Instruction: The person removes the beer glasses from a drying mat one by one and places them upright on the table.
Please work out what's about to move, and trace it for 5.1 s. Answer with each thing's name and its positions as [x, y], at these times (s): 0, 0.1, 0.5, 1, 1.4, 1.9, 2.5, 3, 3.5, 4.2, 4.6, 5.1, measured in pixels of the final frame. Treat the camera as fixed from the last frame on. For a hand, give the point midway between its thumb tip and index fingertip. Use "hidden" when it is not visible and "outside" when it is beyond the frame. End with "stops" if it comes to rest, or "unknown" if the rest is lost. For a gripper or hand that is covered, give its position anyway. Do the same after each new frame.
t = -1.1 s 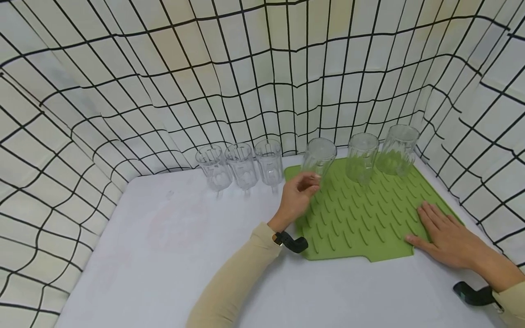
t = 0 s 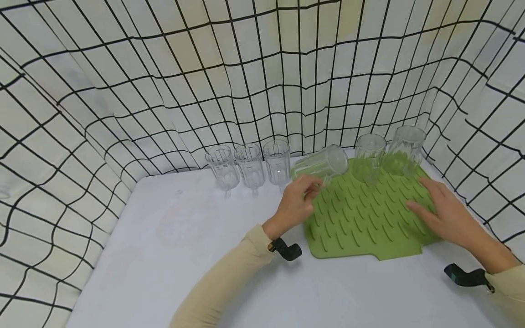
clear glass beer mug: [321, 165] [320, 166] [318, 171] [319, 181] [319, 186] [318, 187] [318, 186] [326, 173] [332, 163] [327, 164] [323, 167] [321, 167]
left hand: [308, 189] [307, 190] [302, 199] [304, 211] [305, 216] [304, 217] [306, 216] [306, 195] [287, 185] [299, 190] stops
right hand: [402, 189] [397, 185] [373, 173] [349, 174] [340, 177] [331, 186] [330, 188] [338, 177] [346, 169] [339, 172] [335, 172] [334, 173]

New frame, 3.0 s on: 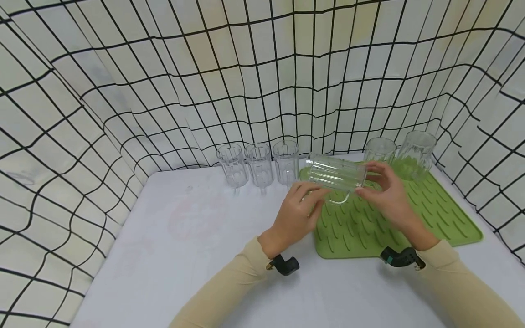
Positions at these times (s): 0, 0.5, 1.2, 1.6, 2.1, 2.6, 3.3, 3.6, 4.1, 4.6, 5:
clear glass beer mug: [336, 173] [342, 164] [337, 165] [333, 167] [331, 167] [325, 164] [319, 164] [312, 167] [296, 174] [286, 181] [273, 184]
left hand: [316, 194] [297, 184] [309, 189] [310, 188] [307, 188] [299, 184] [296, 187] [291, 190] [282, 197] [273, 203] [261, 206]
right hand: [348, 178] [356, 170] [349, 173] [345, 173] [344, 174] [339, 176] [347, 173] [362, 178] [392, 192] [409, 206] [414, 211]

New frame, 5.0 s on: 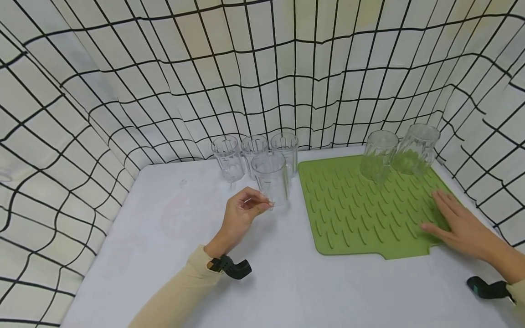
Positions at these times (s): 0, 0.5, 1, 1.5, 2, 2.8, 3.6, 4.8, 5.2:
clear glass beer mug: [272, 180] [253, 183] [234, 183] [225, 185] [219, 185] [218, 188] stops
left hand: [258, 203] [240, 205] [223, 207] [214, 208] [210, 207] [209, 211] [208, 210] [238, 172] [285, 172]

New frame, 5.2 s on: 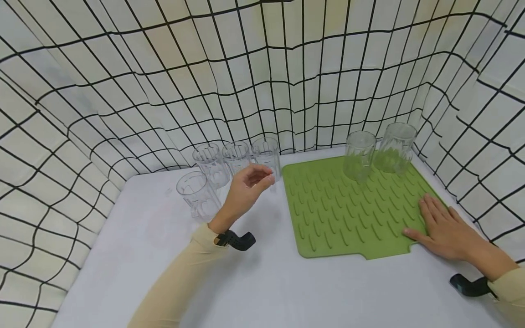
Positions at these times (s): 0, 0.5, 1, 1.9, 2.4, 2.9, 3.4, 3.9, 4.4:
clear glass beer mug: [359, 156] [359, 156] [359, 156] [359, 156] [355, 154] [352, 153] [345, 155] [339, 162] [331, 171]
left hand: [262, 176] [308, 180] [339, 174] [358, 171] [353, 171] [347, 173] [337, 176] [326, 187] [314, 194]

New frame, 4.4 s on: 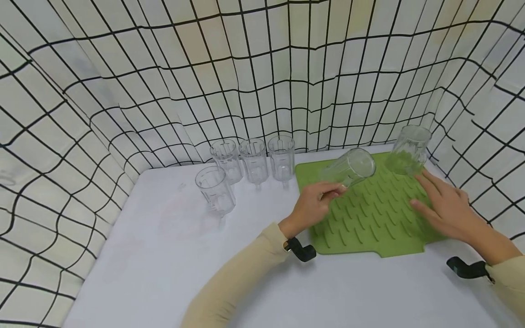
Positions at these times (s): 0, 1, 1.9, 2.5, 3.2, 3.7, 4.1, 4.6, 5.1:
clear glass beer mug: [349, 169] [318, 170] [307, 178] [304, 182] [302, 183] [306, 174] [312, 167] stops
left hand: [332, 191] [301, 198] [299, 207] [296, 209] [296, 210] [293, 198] [279, 189] [287, 191] [285, 184]
right hand: [402, 185] [364, 164] [328, 168] [318, 176] [314, 180] [318, 174] [324, 167] stops

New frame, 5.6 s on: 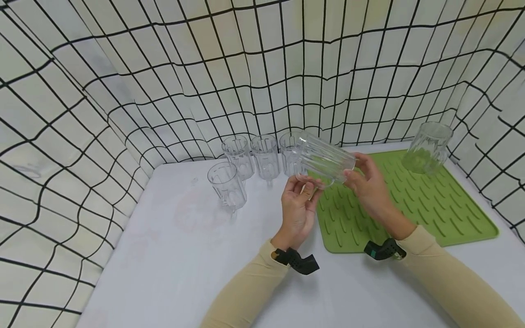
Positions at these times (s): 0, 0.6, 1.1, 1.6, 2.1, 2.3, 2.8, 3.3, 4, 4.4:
clear glass beer mug: [325, 159] [325, 160] [300, 166] [280, 175] [266, 182] [263, 183] [260, 186] stops
left hand: [297, 179] [297, 183] [282, 189] [266, 196] [256, 203] [254, 205] [251, 207] [251, 208] [252, 207] [247, 199]
right hand: [336, 163] [352, 160] [386, 165] [417, 178] [436, 193] [439, 197] [444, 207] [445, 211] unknown

